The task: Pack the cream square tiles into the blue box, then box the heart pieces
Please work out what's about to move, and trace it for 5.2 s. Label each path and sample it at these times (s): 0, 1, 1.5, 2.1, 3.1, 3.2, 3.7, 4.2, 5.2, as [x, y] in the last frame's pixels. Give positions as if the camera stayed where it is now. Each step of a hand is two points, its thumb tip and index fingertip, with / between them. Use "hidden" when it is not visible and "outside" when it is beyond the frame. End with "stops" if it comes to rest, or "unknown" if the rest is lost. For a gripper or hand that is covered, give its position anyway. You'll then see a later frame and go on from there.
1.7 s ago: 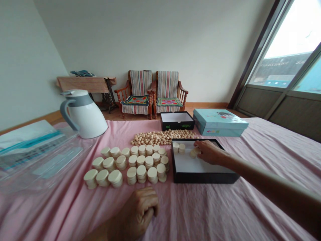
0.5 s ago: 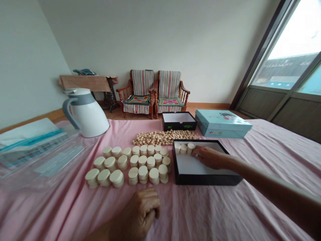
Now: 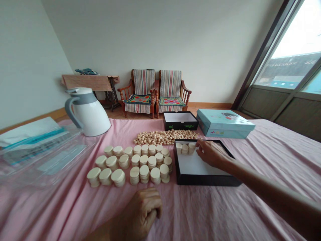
left hand: [153, 209]/[157, 222] [154, 208]/[157, 221] [154, 209]/[157, 222] [154, 209]/[156, 221] [137, 188]/[141, 204] [133, 186]/[138, 202] stops
right hand: [199, 150]/[197, 148] [192, 148]/[194, 144] [191, 146]/[194, 144] [186, 145]/[191, 146] [167, 184]/[165, 176] [163, 184]/[161, 175] [160, 181]/[158, 172] [168, 180]/[163, 169] [169, 179]/[164, 175]

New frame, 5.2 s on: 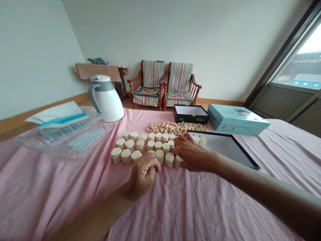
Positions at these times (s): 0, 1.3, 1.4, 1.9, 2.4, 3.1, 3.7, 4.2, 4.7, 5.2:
stack of cream tiles: [179, 161] [179, 164] [180, 165] [184, 178] [183, 178] [201, 156] [212, 143] [213, 143] [212, 143] [210, 140]
right hand: [182, 162]/[177, 158] [180, 166]/[180, 163] [181, 167]/[181, 164] [185, 184]/[182, 174] [182, 185]/[186, 181] [186, 186]/[178, 182] [213, 146]/[208, 142] [217, 146]/[215, 143] [220, 152]/[212, 155] [219, 149]/[212, 151]

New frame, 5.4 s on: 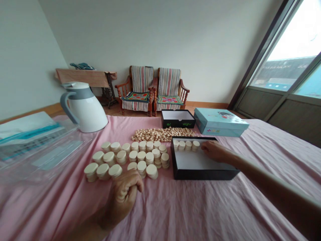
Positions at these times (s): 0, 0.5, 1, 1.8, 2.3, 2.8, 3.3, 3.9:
shallow black box with white interior: [202, 159] [202, 159] [202, 159] [203, 159] [211, 168] stops
right hand: [206, 150]/[206, 155] [204, 147]/[205, 152] [187, 154]/[180, 157] [189, 179]/[189, 176] [198, 191]/[199, 195] unknown

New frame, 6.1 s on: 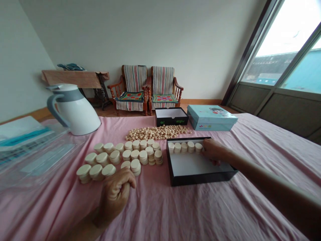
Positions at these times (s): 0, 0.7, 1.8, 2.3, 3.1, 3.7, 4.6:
left hand: [129, 177]/[132, 191] [131, 178]/[135, 191] [134, 187]/[137, 201] [133, 187]/[137, 200] [134, 188]/[137, 201] [139, 189]/[148, 195] [138, 188]/[146, 194]
right hand: [201, 153]/[205, 158] [201, 153]/[202, 159] [157, 160]/[158, 154] [159, 160]/[157, 155] [158, 162]/[158, 156] [160, 163]/[160, 163] [159, 163]/[159, 158]

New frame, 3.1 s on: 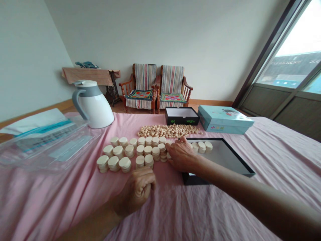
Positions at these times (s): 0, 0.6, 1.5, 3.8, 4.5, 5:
stack of cream tiles: [169, 156] [168, 158] [170, 156] [216, 144] [218, 144] [220, 143]
left hand: [149, 180]/[152, 193] [153, 182]/[161, 188] [152, 181]/[159, 188] stops
right hand: [171, 159]/[170, 153] [172, 160]/[172, 160] [172, 159]/[172, 155] [225, 154]/[222, 158] [215, 148]/[207, 147] [202, 169]/[199, 176]

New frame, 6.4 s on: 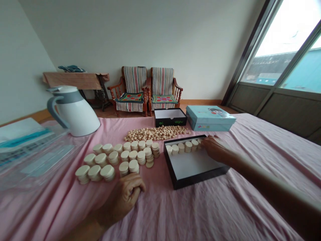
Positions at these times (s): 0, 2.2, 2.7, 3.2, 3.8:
left hand: [138, 184]/[143, 194] [152, 151]/[158, 150] [151, 154]/[152, 154] [153, 154]/[156, 153] [154, 150]/[158, 150]
right hand: [208, 146]/[204, 150] [206, 141]/[206, 145] [206, 142]/[205, 145] [207, 138]/[208, 146] [206, 139]/[208, 147]

